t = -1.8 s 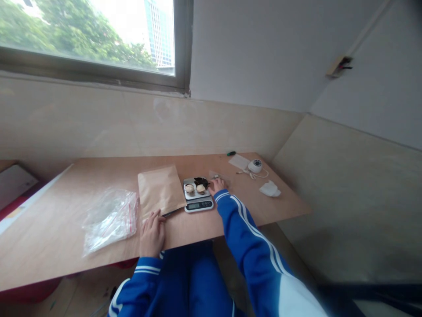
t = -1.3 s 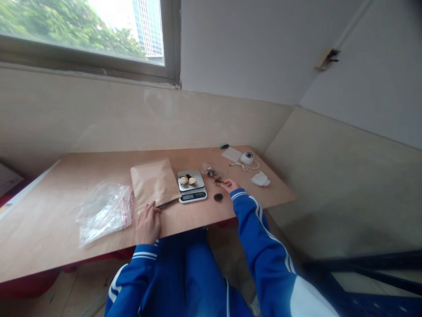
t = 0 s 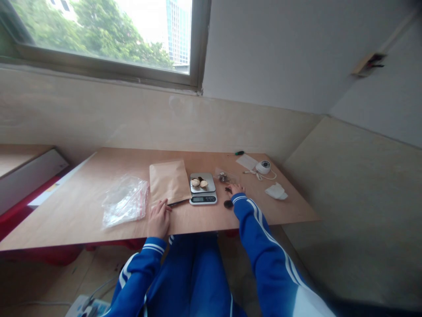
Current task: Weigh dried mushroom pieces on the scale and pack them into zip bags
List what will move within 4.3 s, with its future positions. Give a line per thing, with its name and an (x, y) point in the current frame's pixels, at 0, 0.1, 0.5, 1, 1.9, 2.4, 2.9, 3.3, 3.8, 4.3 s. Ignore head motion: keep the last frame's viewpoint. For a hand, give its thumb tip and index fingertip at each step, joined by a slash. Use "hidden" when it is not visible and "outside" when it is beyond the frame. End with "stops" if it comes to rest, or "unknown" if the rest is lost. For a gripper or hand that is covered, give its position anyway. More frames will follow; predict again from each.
clear zip bag with red seal: hidden hidden hidden hidden hidden hidden hidden hidden (123, 198) (183, 199)
large dark mushroom piece: (228, 204) (228, 204) (229, 205) (230, 206) (204, 189) (204, 189) (204, 189) (204, 189) (228, 205) (225, 203)
left hand: (167, 210)/(171, 210) (167, 210)/(171, 210) (167, 210)/(171, 211) (167, 211)/(171, 211) (166, 211)/(171, 209) (165, 211)/(158, 200) (160, 210)/(159, 203) (122, 202)/(117, 195) (122, 196)/(123, 197) (183, 212)/(183, 210)
right hand: (228, 191)/(226, 189) (228, 190)/(227, 190) (209, 179)/(208, 177) (229, 209)/(226, 204) (217, 195)/(215, 192) (229, 208)/(229, 201) (229, 207)/(229, 202) (205, 193)/(203, 189) (229, 206)/(228, 202) (185, 216)/(184, 214)

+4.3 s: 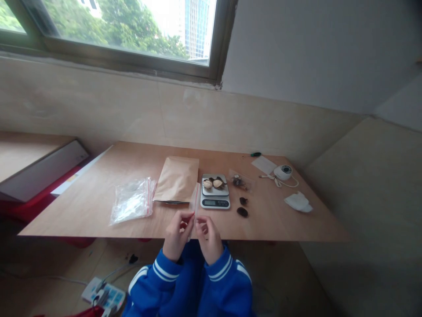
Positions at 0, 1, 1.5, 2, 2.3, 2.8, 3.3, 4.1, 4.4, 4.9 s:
clear zip bag with red seal: (195, 204) (183, 205) (188, 197) (198, 192) (199, 193) (199, 195) (191, 202) (187, 202) (189, 205) (192, 208)
pale round mushroom piece: (218, 183) (218, 183) (217, 184) (224, 175) (208, 188) (205, 188) (204, 201) (203, 210) (206, 204) (198, 209)
thin dark mushroom piece: (220, 180) (220, 180) (221, 184) (219, 170) (198, 187) (202, 180) (197, 196) (199, 203) (203, 197) (201, 205)
left hand: (194, 220)/(194, 217) (176, 206)/(173, 212) (178, 193)/(177, 200) (191, 187)/(189, 192) (193, 187)/(192, 191) (192, 190)/(191, 193) (182, 197)/(184, 197) (192, 216)/(193, 207) (190, 218)/(192, 209) (185, 213)/(184, 206)
right hand: (197, 223)/(195, 220) (218, 191)/(214, 186) (216, 186)/(214, 179) (219, 178)/(224, 169) (208, 194)/(202, 181) (202, 195)/(205, 180) (198, 204)/(203, 195) (200, 214)/(205, 203) (202, 209)/(209, 197) (195, 207)/(196, 197)

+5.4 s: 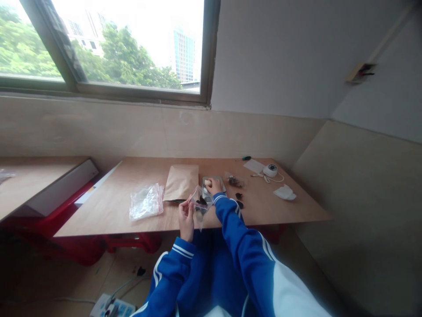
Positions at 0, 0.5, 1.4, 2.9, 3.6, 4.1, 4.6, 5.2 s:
clear zip bag with red seal: (201, 205) (202, 207) (207, 208) (212, 211) (219, 213) (219, 215) (212, 215) (186, 213)
pale round mushroom piece: hidden hidden hidden (223, 218) (234, 219) (234, 220) (226, 220) (201, 216)
pale round mushroom piece: (208, 182) (199, 201) (199, 208) (202, 213) (210, 217) (208, 217) (201, 220) (178, 219)
thin dark mushroom piece: (202, 202) (205, 204) (208, 212) (213, 216) (222, 216) (221, 218) (214, 218) (189, 216)
left hand: (191, 203)/(190, 201) (192, 203)/(192, 201) (193, 200)/(196, 195) (192, 198)/(195, 200) (199, 203)/(197, 206) (197, 203)/(195, 205) (196, 206)/(194, 204) (166, 206)/(168, 205)
right hand: (207, 186)/(207, 181) (205, 193)/(204, 186) (218, 201)/(216, 200) (232, 203)/(229, 203) (243, 203)/(241, 204) (245, 205)/(244, 208) (234, 206)/(228, 211) (205, 203)/(204, 206)

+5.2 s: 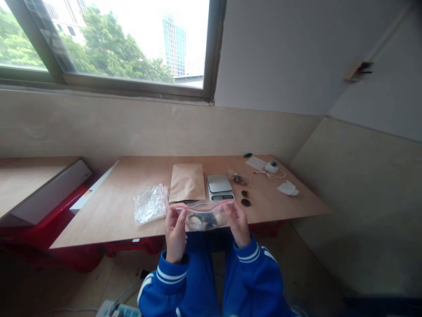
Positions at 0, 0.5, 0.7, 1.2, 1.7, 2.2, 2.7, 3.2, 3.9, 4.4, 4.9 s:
clear zip bag with red seal: (205, 217) (203, 214) (205, 215) (216, 217) (229, 225) (235, 228) stops
pale round mushroom piece: (221, 218) (219, 215) (222, 215) (232, 218) (247, 228) (255, 233) (257, 232) (255, 233) stops
pale round mushroom piece: (194, 222) (194, 219) (198, 219) (205, 221) (219, 230) (226, 232) stops
thin dark mushroom piece: (208, 219) (207, 215) (209, 216) (219, 219) (233, 228) (239, 230) (241, 230) (239, 232) stops
left hand: (184, 210)/(185, 209) (183, 205)/(183, 207) (185, 205)/(184, 207) (195, 208)/(192, 210) (215, 212)/(212, 211) (224, 215)/(219, 216) (222, 214)/(220, 213) (224, 217)/(223, 218) (225, 217)/(223, 216) (228, 217)/(226, 218) (228, 217)/(226, 213)
right hand: (224, 205)/(222, 207) (222, 201)/(222, 204) (226, 201)/(225, 203) (237, 204)/(237, 207) (249, 210)/(243, 211) (255, 213)/(250, 218) (257, 214)/(252, 219) (251, 214)/(247, 219) (251, 214)/(242, 218) (245, 215)/(242, 218) (247, 216)/(235, 208)

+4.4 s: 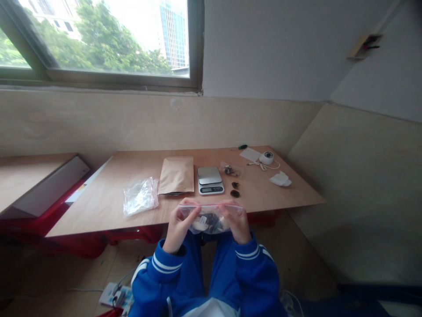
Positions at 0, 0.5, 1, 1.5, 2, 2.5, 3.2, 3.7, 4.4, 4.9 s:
clear zip bag with red seal: (209, 219) (208, 219) (208, 218) (204, 216) (205, 215) (235, 170) (242, 177) stops
large dark mushroom piece: (235, 193) (235, 193) (235, 193) (235, 193) (235, 193) (235, 193) (235, 193) (207, 174) (215, 178) (215, 178)
small dark mushroom piece: (235, 185) (235, 185) (235, 185) (235, 185) (235, 185) (235, 185) (216, 177) (202, 171) stops
pale round mushroom piece: (200, 223) (199, 224) hidden hidden hidden (231, 172) (236, 178) stops
thin dark mushroom piece: (212, 221) (210, 223) hidden hidden hidden (237, 175) (243, 180) stops
left hand: (199, 207)/(198, 209) (199, 207)/(199, 204) (203, 204)/(202, 204) (201, 203)/(201, 205) (200, 204)/(203, 204) (181, 212)/(185, 211) (172, 209)/(176, 211) (173, 213)/(177, 214) (174, 187)/(178, 182) (178, 185)/(180, 183)
right hand: (218, 205)/(216, 208) (217, 207)/(210, 199) (212, 202)/(210, 206) (205, 201)/(203, 202) (204, 202)/(204, 203) (239, 158)/(243, 159) (234, 192)/(230, 192) (205, 174)/(203, 167) (185, 192)/(178, 188) (179, 190)/(176, 188)

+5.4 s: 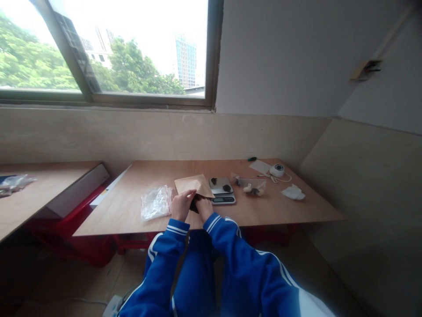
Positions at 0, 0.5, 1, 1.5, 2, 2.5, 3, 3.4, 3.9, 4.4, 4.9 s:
left hand: (193, 193)/(195, 191) (192, 196)/(194, 193) (195, 197)/(197, 194) (196, 202)/(197, 199) (191, 203)/(194, 198) (187, 196)/(187, 191) (189, 205)/(188, 197) stops
right hand: (197, 200)/(193, 199) (197, 203)/(194, 199) (202, 205)/(200, 203) (196, 214)/(194, 206) (196, 217)/(193, 208) (218, 195)/(220, 188) (221, 182)/(222, 179) (222, 181)/(220, 180) (192, 212)/(187, 207) (191, 210)/(191, 206) (190, 210)/(193, 204)

